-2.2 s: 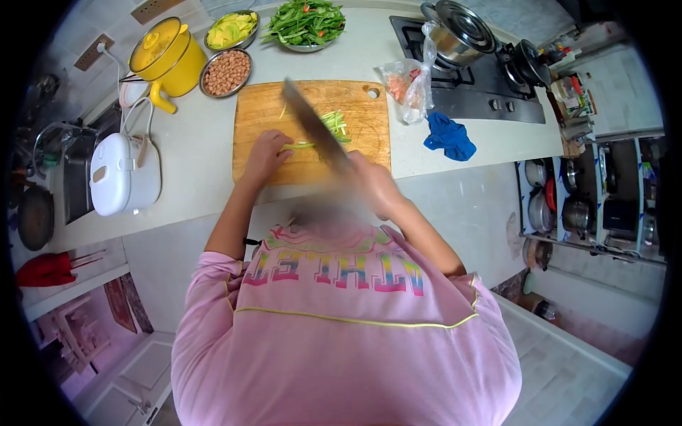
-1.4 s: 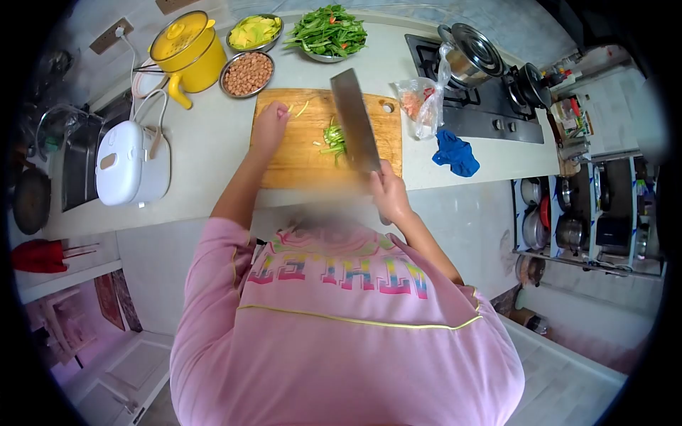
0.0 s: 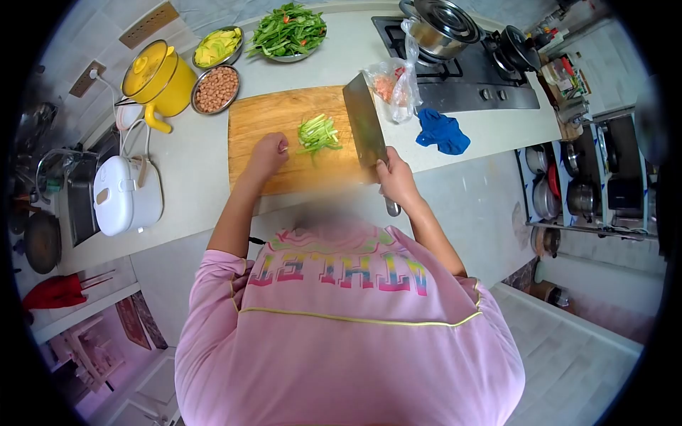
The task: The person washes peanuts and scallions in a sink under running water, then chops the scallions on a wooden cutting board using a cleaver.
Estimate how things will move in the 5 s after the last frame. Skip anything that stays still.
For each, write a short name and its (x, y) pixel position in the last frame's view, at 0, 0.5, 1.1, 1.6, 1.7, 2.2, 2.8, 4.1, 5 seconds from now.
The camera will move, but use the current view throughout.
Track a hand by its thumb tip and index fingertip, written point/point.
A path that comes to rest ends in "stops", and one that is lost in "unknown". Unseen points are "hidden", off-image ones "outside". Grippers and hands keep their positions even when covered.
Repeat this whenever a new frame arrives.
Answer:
steel cleaver: (367, 124) (367, 122) (344, 122) (332, 117) (332, 117) (322, 109) (325, 117) (323, 120) (314, 119)
bunch of cut scallions: (319, 134) (325, 133) (326, 132) (331, 133) (332, 135) (334, 135) (334, 139) (333, 141) (330, 144)
left hand: (284, 152)/(283, 146) (325, 136)/(321, 128) (333, 146)/(319, 114) (328, 137)/(323, 125) (327, 136)/(324, 127) (323, 134)/(322, 129) (323, 134)/(321, 131) (320, 132)/(318, 129) (315, 134)/(313, 131)
right hand: (380, 162)/(381, 159) (382, 162)/(383, 157) (360, 154)/(366, 151) (362, 152)/(358, 128) (360, 153)/(357, 128) (350, 151)/(344, 121) (354, 155)/(346, 129) (351, 160)/(347, 137) (341, 162)/(336, 140)

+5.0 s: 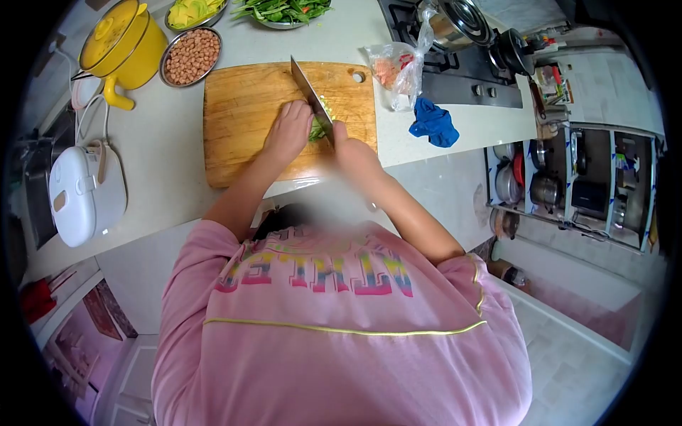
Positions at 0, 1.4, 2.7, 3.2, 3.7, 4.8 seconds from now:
steel cleaver: (314, 102) (310, 113) (298, 115) (305, 98) (285, 109) (286, 117)
bunch of cut scallions: (317, 125) (313, 124) (309, 121) (300, 124) (309, 117) (308, 118)
left hand: (311, 118)/(309, 114) (302, 121)/(300, 115) (287, 123)/(285, 116) (286, 124)/(283, 112) (290, 138)/(287, 127) (278, 142)/(275, 131)
right hand: (341, 154)/(338, 129) (336, 161)/(335, 144) (330, 164)/(331, 143) (324, 154)/(327, 138) (315, 159)/(313, 142) (316, 164)/(316, 146)

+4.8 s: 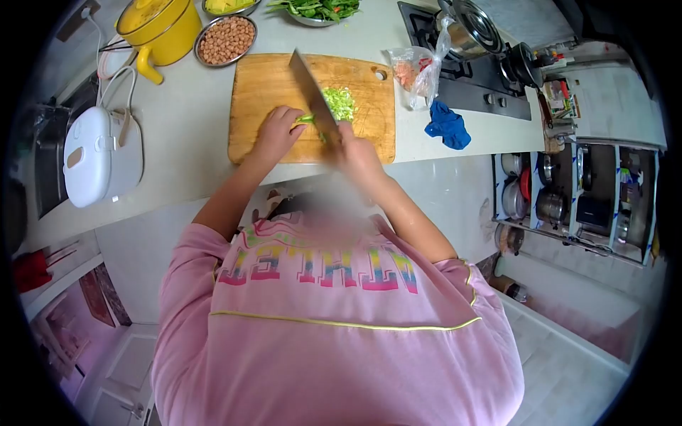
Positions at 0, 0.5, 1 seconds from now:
steel cleaver: (315, 100) (329, 90) (346, 92)
left hand: (304, 125)/(302, 115) (306, 120)/(306, 114) (314, 114)/(312, 105)
right hand: (340, 147)/(342, 130) (347, 137)/(351, 122) (369, 140)/(371, 123)

